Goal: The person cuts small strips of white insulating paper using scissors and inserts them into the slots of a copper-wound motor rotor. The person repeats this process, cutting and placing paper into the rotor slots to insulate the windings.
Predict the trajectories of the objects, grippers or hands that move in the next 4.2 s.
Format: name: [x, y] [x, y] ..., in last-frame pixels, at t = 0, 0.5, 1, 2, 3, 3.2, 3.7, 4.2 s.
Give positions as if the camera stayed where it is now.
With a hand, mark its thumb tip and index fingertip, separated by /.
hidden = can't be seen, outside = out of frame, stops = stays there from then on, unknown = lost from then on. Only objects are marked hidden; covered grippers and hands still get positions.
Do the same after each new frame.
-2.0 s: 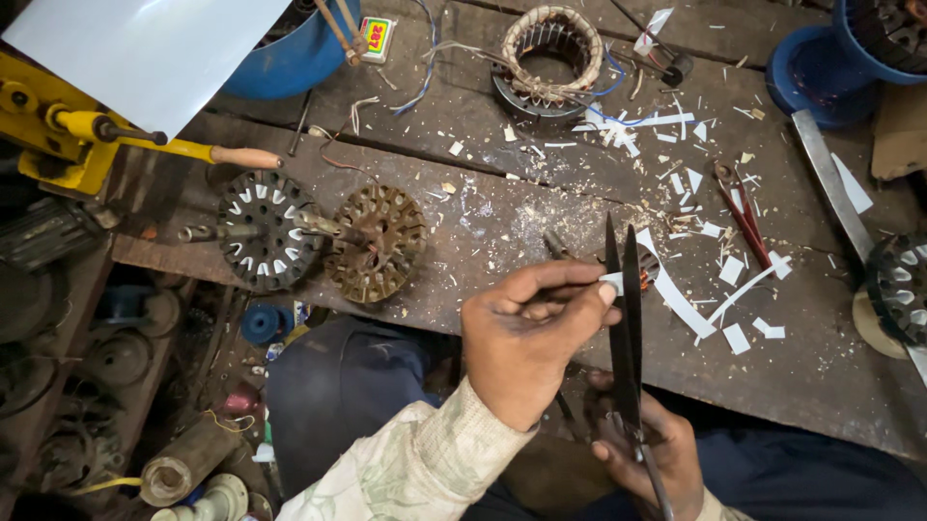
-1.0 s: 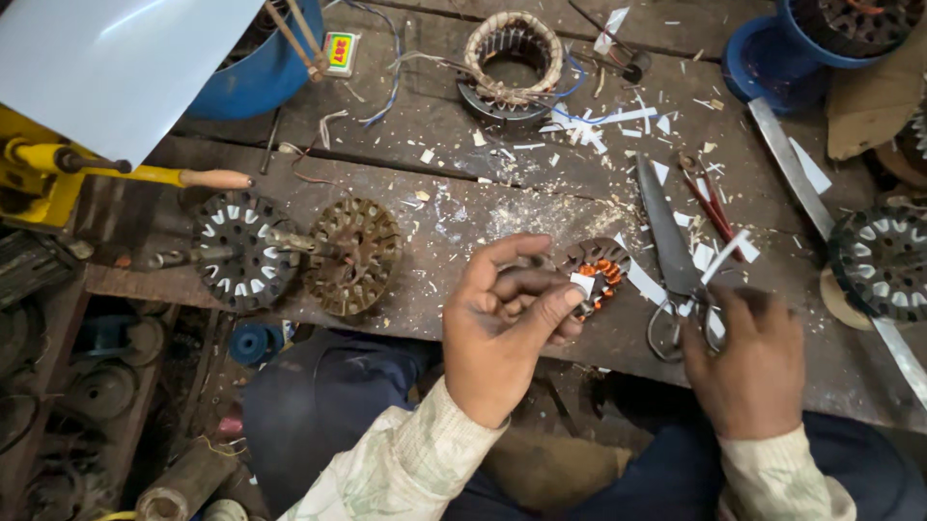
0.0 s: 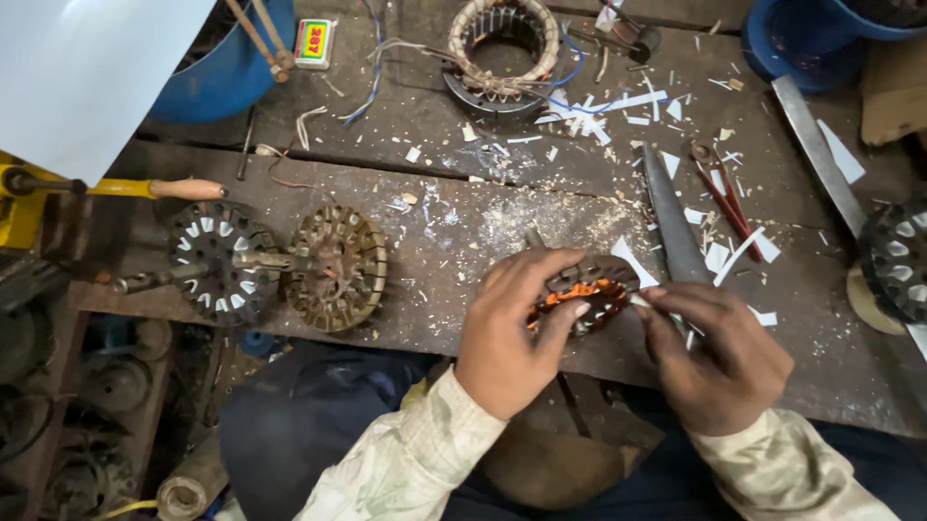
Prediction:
copper-wound rotor: [584, 294] [579, 312] [577, 313] [581, 320] [584, 317] [591, 322] stops
small white paper piece: [639, 300] [616, 309] hidden hidden hidden hidden hidden hidden
left hand: [582, 304]/[576, 252] [582, 330]/[569, 292] [581, 336]/[581, 281] [579, 348]/[580, 297] [576, 338]/[587, 294] [575, 346]/[595, 301] [575, 349]/[594, 299] [570, 332]/[590, 316]
right hand: [651, 309]/[662, 290] [629, 340]/[630, 314] [626, 337]/[629, 312] [619, 350]/[619, 323] [632, 339]/[633, 318] [620, 354]/[618, 334] [619, 353]/[623, 331] [631, 342]/[628, 318]

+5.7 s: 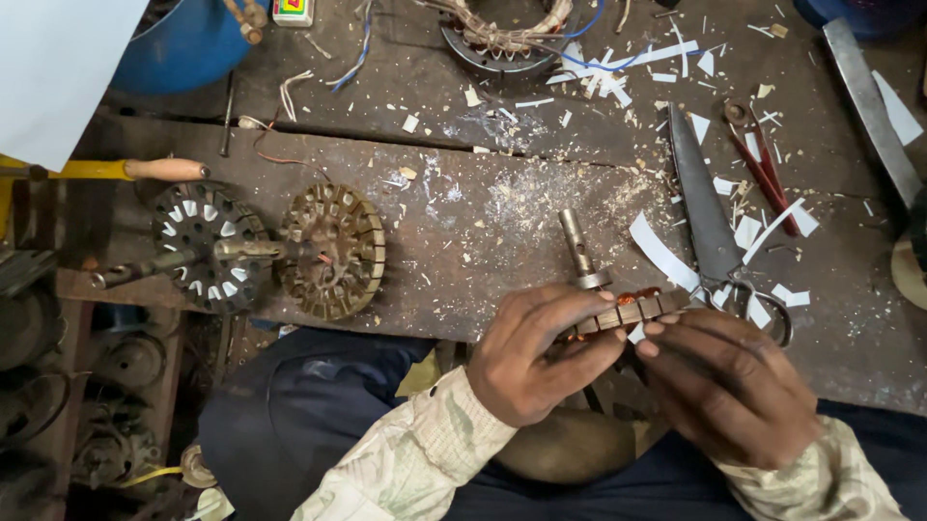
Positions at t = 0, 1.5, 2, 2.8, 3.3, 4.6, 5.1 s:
copper-wound rotor: [623, 314] [634, 316] [645, 310] [600, 303] [607, 313] [624, 386] [620, 384]
small white paper piece: [636, 333] hidden hidden [617, 315] [619, 326] hidden hidden
left hand: [602, 350]/[615, 341] [610, 355]/[611, 354] [608, 355]/[605, 349] [607, 334]/[585, 266] [609, 343]/[590, 274] [611, 420]/[616, 372] [602, 416]/[613, 374]
right hand: [645, 368]/[655, 339] [647, 370]/[650, 334] [661, 367]/[657, 328] [639, 329]/[654, 273] [638, 343]/[660, 289] [639, 409]/[673, 367] [627, 395]/[658, 352]

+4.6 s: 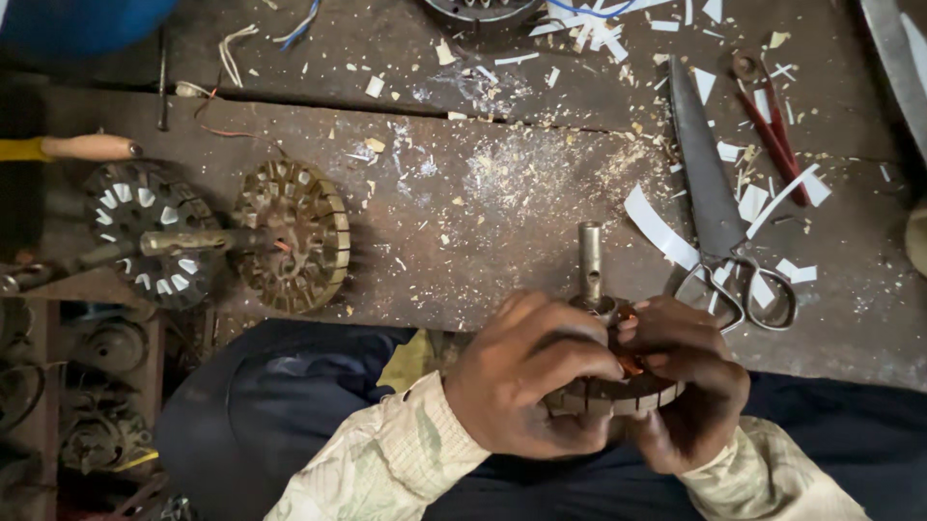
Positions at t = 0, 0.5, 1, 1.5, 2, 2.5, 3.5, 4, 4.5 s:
copper-wound rotor: [616, 384] [612, 382] [612, 381] [612, 380] [609, 374] [618, 330] [598, 344] [602, 345] [605, 341]
left hand: [602, 419]/[607, 370] [592, 415]/[604, 373] [593, 421]/[600, 362] [594, 407]/[604, 368] [596, 402]/[603, 351] [589, 382]/[593, 321] [577, 391]/[569, 381] stops
right hand: [632, 407]/[670, 362] [620, 392]/[654, 346] [616, 383]/[652, 347] [626, 391]/[650, 345] [627, 383]/[654, 336] [642, 371]/[690, 300] [625, 406]/[623, 376] [627, 408]/[626, 367] [632, 405]/[630, 357]

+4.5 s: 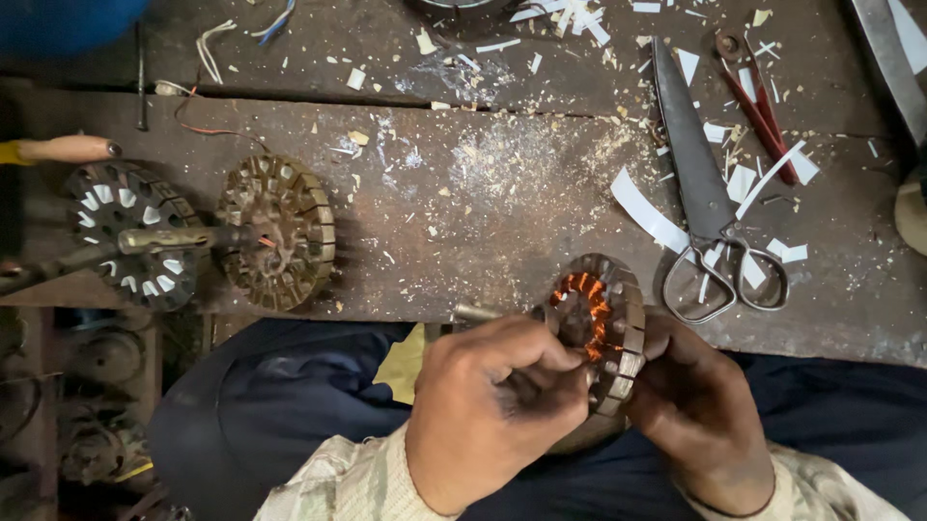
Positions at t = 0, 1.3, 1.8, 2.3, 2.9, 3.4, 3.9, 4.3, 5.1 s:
copper-wound rotor: [600, 331] [589, 296] [591, 322] [607, 272] [563, 249] [567, 257] [556, 266] [558, 269] [563, 273]
left hand: [579, 384]/[566, 377] [579, 358]/[569, 304] [556, 344]/[572, 281] [575, 332]/[577, 262] [517, 265]/[536, 221] [566, 307]/[585, 223] [558, 291]/[586, 230] [555, 295]/[585, 237] [562, 299]/[582, 246]
right hand: [628, 396]/[626, 347] [616, 356]/[609, 332] [625, 347]/[665, 308] [564, 394]/[606, 301] [602, 286]/[621, 268] [603, 287]/[619, 267] [591, 295]/[610, 272] [588, 298]/[600, 274] [600, 308]/[601, 282]

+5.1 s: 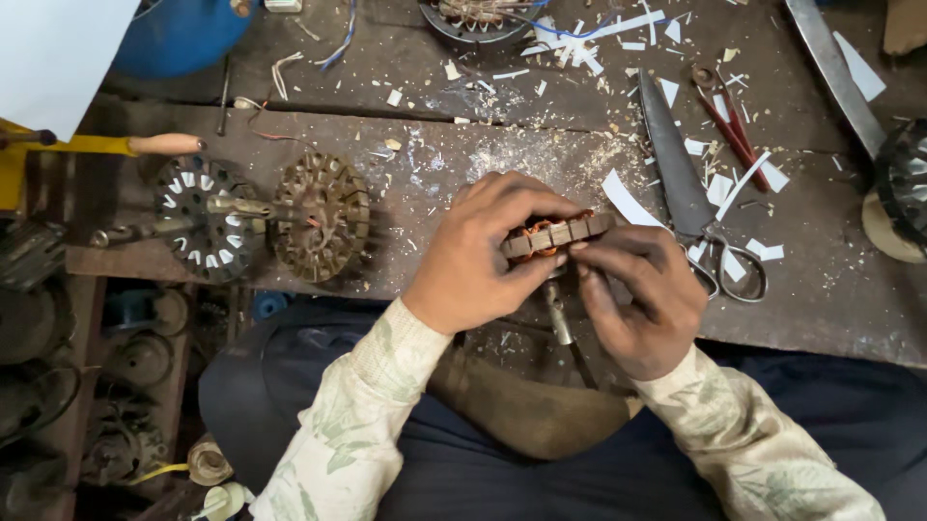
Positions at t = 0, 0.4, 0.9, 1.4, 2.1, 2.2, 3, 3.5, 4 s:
copper-wound rotor: [556, 236] [554, 235] [554, 236] [558, 238] [557, 206] [555, 204] [563, 214] [533, 223] [516, 232]
left hand: [556, 259]/[569, 209] [551, 259]/[568, 208] [557, 261]/[576, 209] [555, 260]/[579, 209] [542, 216]/[529, 192] [537, 220]/[528, 202] [536, 213]/[540, 201] [518, 229]/[518, 188] [501, 273]/[512, 252]
right hand: [588, 269]/[587, 242] [584, 265]/[587, 244] [578, 257]/[588, 238] [595, 259]/[588, 240] [582, 244]/[584, 213] [581, 246]/[584, 215] [586, 254]/[586, 221] [599, 286]/[572, 243] [562, 304]/[553, 281]

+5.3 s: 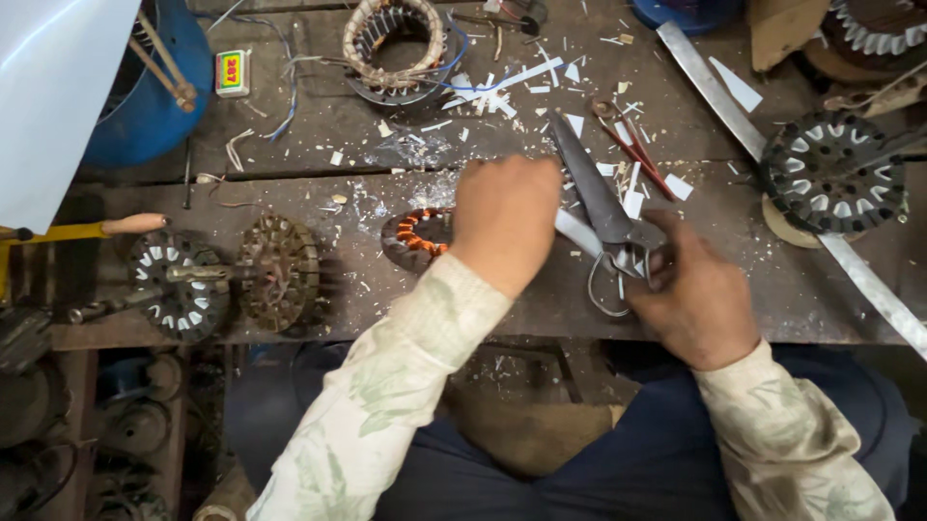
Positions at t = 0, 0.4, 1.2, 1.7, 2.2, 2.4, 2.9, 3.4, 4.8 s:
large metal scissors: [605, 214] [703, 202] [569, 270] [570, 267] [578, 265] [572, 270] [569, 275] [566, 273] [550, 189]
long white paper strip: [577, 232] [568, 104] [649, 137] [658, 138] [555, 207] stops
second small white paper piece: hidden hidden hidden hidden [529, 165] [524, 161] [529, 173] [517, 176] [555, 325]
left hand: [536, 192]/[541, 198] [473, 127]/[469, 99] [519, 168]/[518, 156] [522, 171]/[520, 154] [512, 170]/[525, 143] [509, 168]/[520, 139] [514, 177]/[514, 161] [503, 180]/[507, 161] [532, 332]/[532, 314]
right hand: [634, 286]/[651, 213] [689, 277]/[677, 251] [549, 364]/[548, 286] [552, 363]/[551, 286] [558, 358]/[552, 284] [553, 364]/[549, 286] [552, 368]/[549, 291] [552, 363]/[550, 294] [568, 333]/[579, 313]

